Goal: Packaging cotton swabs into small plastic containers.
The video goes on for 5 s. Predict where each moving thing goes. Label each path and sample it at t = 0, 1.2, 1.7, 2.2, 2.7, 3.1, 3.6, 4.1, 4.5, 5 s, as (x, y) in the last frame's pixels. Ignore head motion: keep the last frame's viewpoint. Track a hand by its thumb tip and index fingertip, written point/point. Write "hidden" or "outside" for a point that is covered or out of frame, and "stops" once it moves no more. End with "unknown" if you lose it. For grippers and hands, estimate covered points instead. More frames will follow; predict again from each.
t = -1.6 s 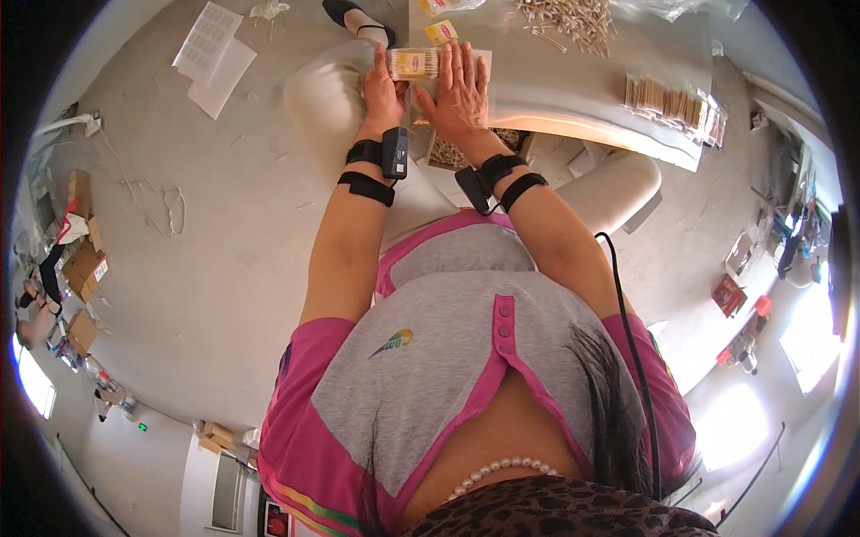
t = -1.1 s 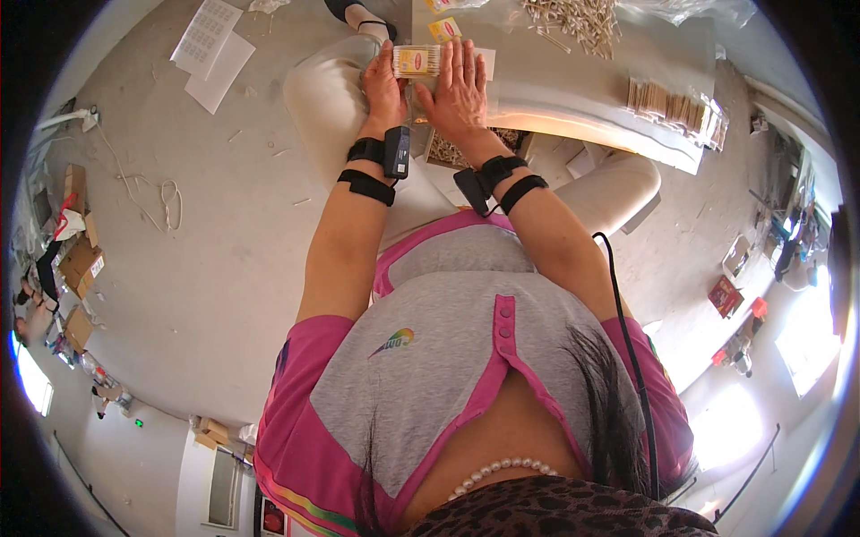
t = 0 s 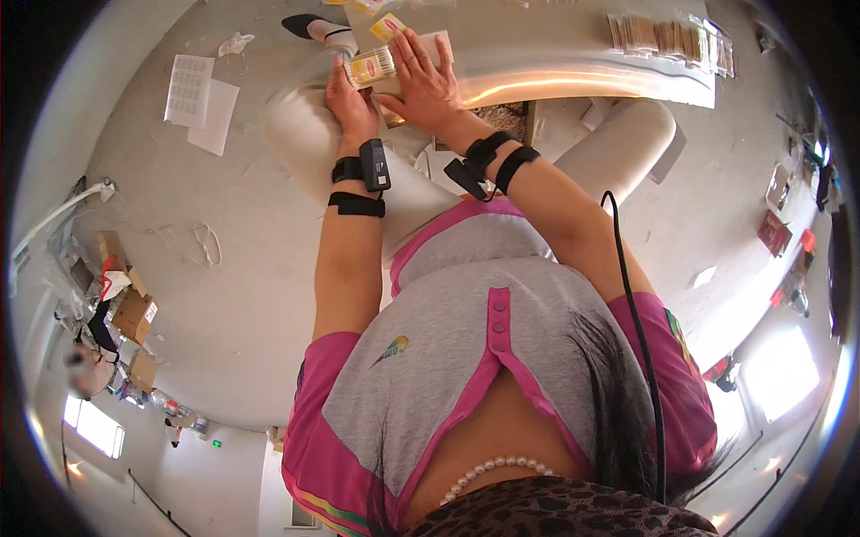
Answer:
clear cotton swab packet with yellow label: (370, 67) (369, 64) (368, 63) (370, 61) (377, 56) (378, 50) (367, 49) (361, 56) stops
left hand: (335, 61)/(348, 59) (317, 73)/(346, 58) (327, 63)/(349, 58) (368, 77)/(345, 62) (363, 80)/(337, 73) (384, 60)/(368, 62) (372, 60)/(357, 65) (370, 66)/(353, 67) (372, 63)/(355, 64) (355, 62)/(343, 67)

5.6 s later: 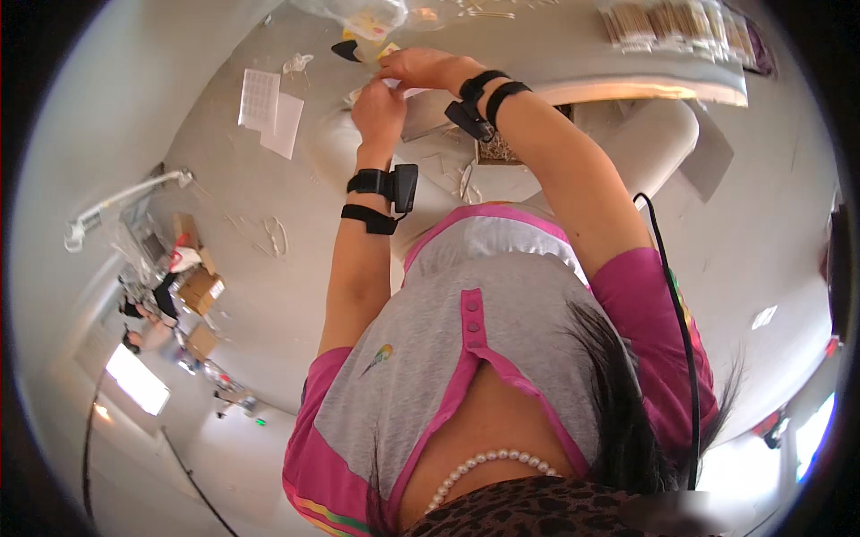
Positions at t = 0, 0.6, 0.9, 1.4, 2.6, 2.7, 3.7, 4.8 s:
left hand: (396, 87)/(386, 90) (410, 81)/(399, 76) (427, 85)/(394, 69) (424, 86)/(405, 74) (396, 86)/(392, 89) (395, 86)/(391, 89) (398, 76)/(390, 78) (371, 93)/(386, 82)
right hand: (399, 93)/(379, 82) (416, 76)/(389, 72) (420, 70)/(388, 72) (416, 70)/(383, 71) (424, 118)/(412, 96) (422, 120)/(409, 97) (425, 96)/(416, 86) (423, 88)/(423, 84)

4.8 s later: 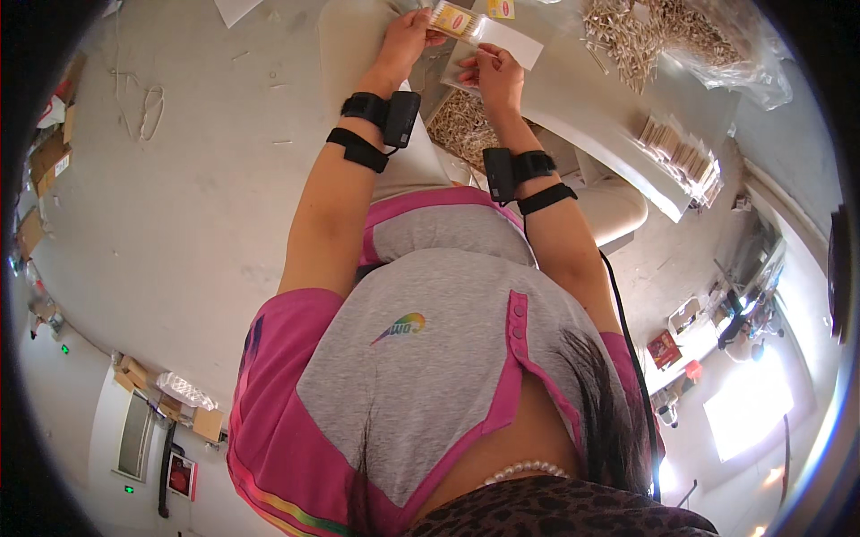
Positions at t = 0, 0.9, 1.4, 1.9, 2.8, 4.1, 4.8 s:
left hand: (419, 13)/(433, 14) (427, 10)/(440, 17) (428, 11)/(441, 19) (424, 10)/(439, 18) (425, 10)/(439, 20) (441, 3)/(441, 7) outside/(440, 2)
right hand: (479, 50)/(475, 45) (475, 44)/(467, 41) (471, 44)/(464, 42) (461, 41)/(466, 45) (461, 35)/(464, 44) (467, 53)/(481, 29) (450, 44)/(472, 17)

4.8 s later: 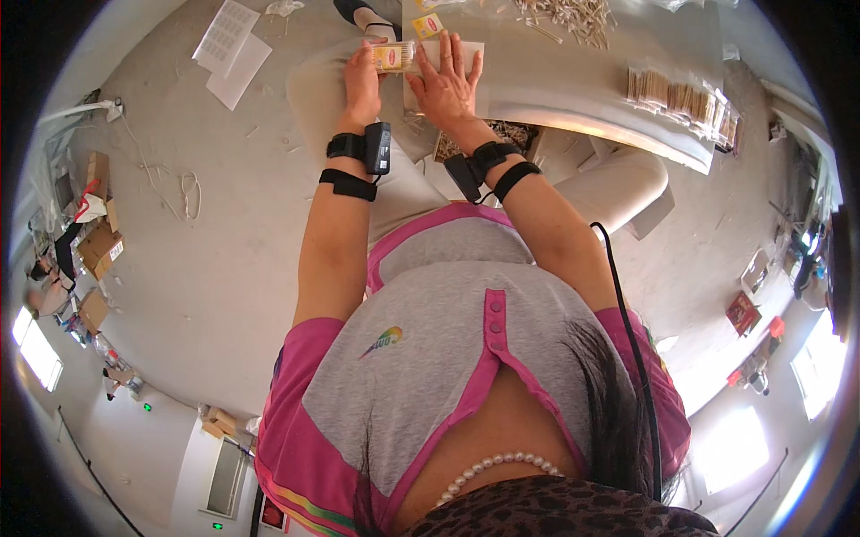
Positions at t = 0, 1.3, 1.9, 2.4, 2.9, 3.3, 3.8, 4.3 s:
left hand: (365, 42)/(385, 40) (431, 33)/(423, 34) (433, 38)/(426, 35) (437, 39)/(429, 39) (421, 29)/(416, 28) (364, 40)/(376, 45) (368, 42)/(386, 45) (365, 41)/(398, 38)
right hand: (408, 75)/(416, 42) (422, 95)/(418, 53) (421, 79)/(420, 48) (421, 82)/(419, 43) (424, 74)/(417, 46) (413, 50)/(422, 48) stops

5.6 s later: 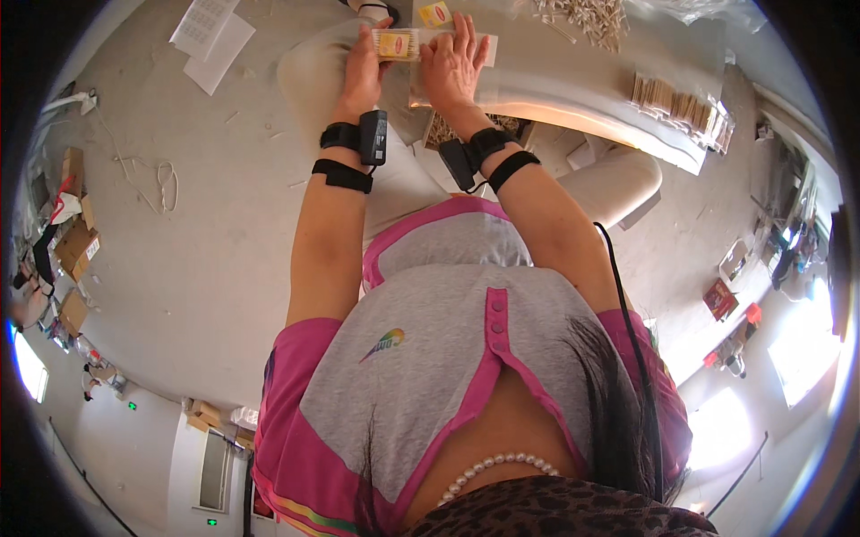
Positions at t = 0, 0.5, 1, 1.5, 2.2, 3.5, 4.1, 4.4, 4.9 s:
left hand: (360, 29)/(392, 22) (360, 28)/(387, 20) (349, 35)/(372, 19) stops
right hand: (420, 48)/(433, 45) (419, 46)/(433, 35) (413, 58)/(428, 41) (419, 41)/(435, 30) (417, 35)/(429, 35) (418, 34)/(436, 25) (416, 37)/(434, 17) (415, 41)/(437, 8) (416, 36)/(428, 2)

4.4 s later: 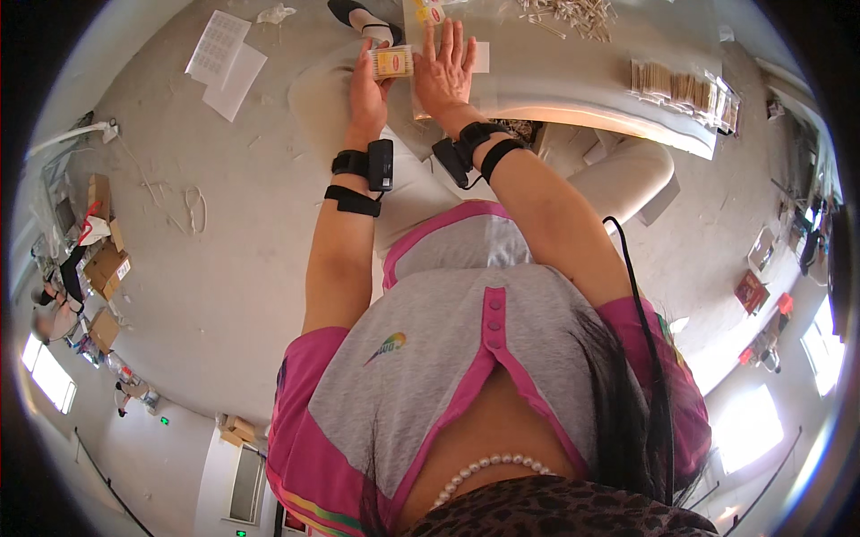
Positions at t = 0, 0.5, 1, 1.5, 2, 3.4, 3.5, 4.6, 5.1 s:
clear cotton swab packet with yellow label: (392, 62) (390, 63) (391, 62) (387, 63) (329, 62) (550, 51) (554, 50) (550, 99) (533, 97)
left hand: (362, 56)/(370, 39) (360, 57)/(372, 40) (360, 57)/(373, 40) (359, 53)/(373, 44) (293, 66)/(311, 56) (546, 90)/(527, 52) (546, 89)/(528, 51) (582, 52)/(581, 46) (547, 52)/(543, 45)
right hand: (412, 57)/(427, 23) (412, 52)/(417, 18) (416, 56)/(412, 23) (415, 58)/(408, 25) (372, 42)/(372, 11) (572, 63)/(546, 44) (574, 64)/(547, 43) (531, 119)/(488, 93) (524, 121)/(483, 101)

